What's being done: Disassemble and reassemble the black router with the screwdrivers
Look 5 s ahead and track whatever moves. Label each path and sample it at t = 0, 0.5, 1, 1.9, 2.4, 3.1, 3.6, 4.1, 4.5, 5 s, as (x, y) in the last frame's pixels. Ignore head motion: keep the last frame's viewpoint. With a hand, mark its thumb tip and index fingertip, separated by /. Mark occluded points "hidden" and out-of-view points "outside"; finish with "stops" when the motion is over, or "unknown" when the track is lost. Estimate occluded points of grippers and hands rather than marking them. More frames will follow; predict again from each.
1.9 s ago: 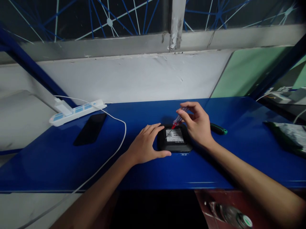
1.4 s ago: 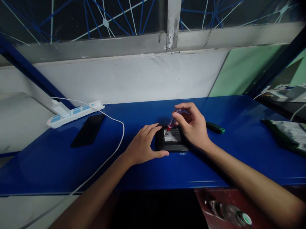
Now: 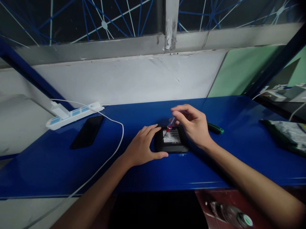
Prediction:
small screwdriver with clear and red handle: (170, 125) (171, 124) (171, 124) (169, 123) (188, 126) stops
green and black screwdriver: (214, 128) (214, 128) (214, 128) (214, 128) (214, 128) (207, 128) (219, 106) (219, 123) (219, 124) (220, 126)
right hand: (174, 113)/(172, 111) (175, 112)/(171, 109) (173, 113)/(171, 109) (173, 114)/(171, 105) (181, 115)/(181, 111) (210, 132)/(211, 123) (219, 109)/(221, 106) (222, 110)/(216, 107) stops

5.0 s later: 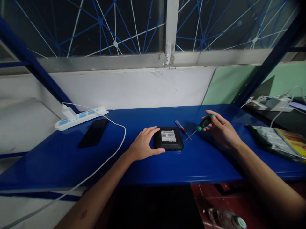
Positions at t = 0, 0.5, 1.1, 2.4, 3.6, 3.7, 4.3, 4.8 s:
green and black screwdriver: (203, 125) (203, 126) (204, 131) (202, 146) (202, 143) (202, 143) (212, 147) (203, 128)
left hand: (164, 150)/(160, 129) (165, 151)/(160, 129) (165, 151)/(160, 129) (165, 151)/(159, 130) (164, 153)/(158, 123) stops
right hand: (211, 116)/(205, 112) (210, 123)/(208, 113) (211, 131)/(211, 122) (209, 152)/(204, 146) (208, 147)/(204, 142) (208, 146)/(203, 143) (220, 152)/(217, 145) (204, 132)/(209, 130)

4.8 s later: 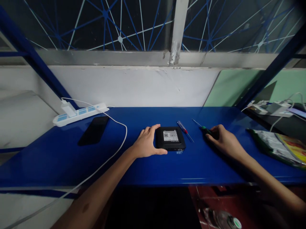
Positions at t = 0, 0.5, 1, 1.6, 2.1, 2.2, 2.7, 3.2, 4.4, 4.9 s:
black router cover with label and inner metal plate: (170, 137) (170, 137) (172, 140) (169, 138) (172, 133) (174, 128) (174, 127) (172, 129) (173, 123) (172, 122)
black router base with green circuit board: (172, 149) (171, 149) (172, 151) (168, 148) (170, 145) (172, 142) (147, 140) (150, 140) stops
left hand: (167, 153)/(160, 125) (167, 152)/(160, 125) (167, 155)/(164, 130) (166, 155)/(163, 130) (165, 153)/(157, 121) (165, 153)/(157, 121) (137, 155)/(138, 124) (162, 145)/(160, 119) (176, 139)/(176, 110) (174, 135)/(169, 110)
right hand: (206, 134)/(212, 132) (174, 122)/(177, 124) (170, 121)/(178, 131) (171, 149)/(168, 127) (176, 147)/(170, 119) (178, 142)/(174, 114) (177, 140)/(175, 113) (176, 143)/(173, 114) (174, 146)/(179, 107) (172, 141)/(179, 107)

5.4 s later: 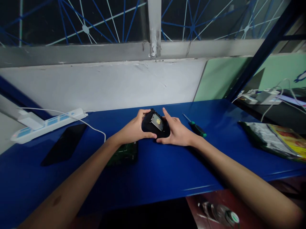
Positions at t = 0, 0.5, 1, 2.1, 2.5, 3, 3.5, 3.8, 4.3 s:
small screwdriver with clear and red handle: hidden hidden hidden (174, 119) (173, 120) (169, 125) (168, 125) stops
black router cover with label and inner metal plate: (156, 123) (155, 124) (156, 127) (164, 154) (162, 151) stops
left hand: (156, 137)/(150, 111) (153, 135)/(148, 113) (150, 143)/(152, 111) (163, 177)/(158, 141) (162, 171)/(156, 140) stops
right hand: (157, 142)/(163, 107) (157, 140)/(162, 108) (162, 146)/(160, 105) (171, 117)/(170, 109) (172, 113)/(172, 102) (169, 118)/(169, 109) (168, 119)/(168, 110) (168, 119)/(167, 111) (168, 119)/(171, 117)

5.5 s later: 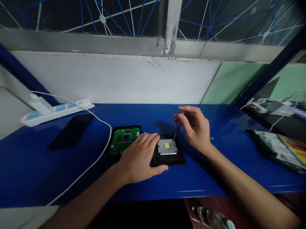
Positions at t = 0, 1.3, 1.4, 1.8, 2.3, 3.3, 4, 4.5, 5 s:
right hand: (180, 117)/(179, 112) (177, 120)/(175, 116) (174, 120)/(174, 113) (180, 119)/(174, 113) (175, 119)/(175, 109) (176, 120)/(174, 114) (175, 120)/(175, 114) (180, 117)/(177, 111) (180, 117)/(179, 107)

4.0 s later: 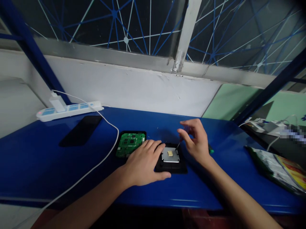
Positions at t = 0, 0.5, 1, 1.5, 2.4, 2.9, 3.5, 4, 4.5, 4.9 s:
small screwdriver with clear and red handle: (181, 139) (181, 138) (182, 138) (183, 137) (176, 132) (175, 132) (184, 143) (183, 142) (185, 143) (185, 144)
right hand: (180, 129)/(181, 124) (185, 127)/(182, 122) (185, 127)/(185, 118) (186, 127)/(185, 118) (184, 127)/(184, 122) (185, 126)/(186, 123) (186, 128)/(187, 122) (182, 131)/(181, 126) (189, 132)/(183, 133) (187, 131)/(183, 129)

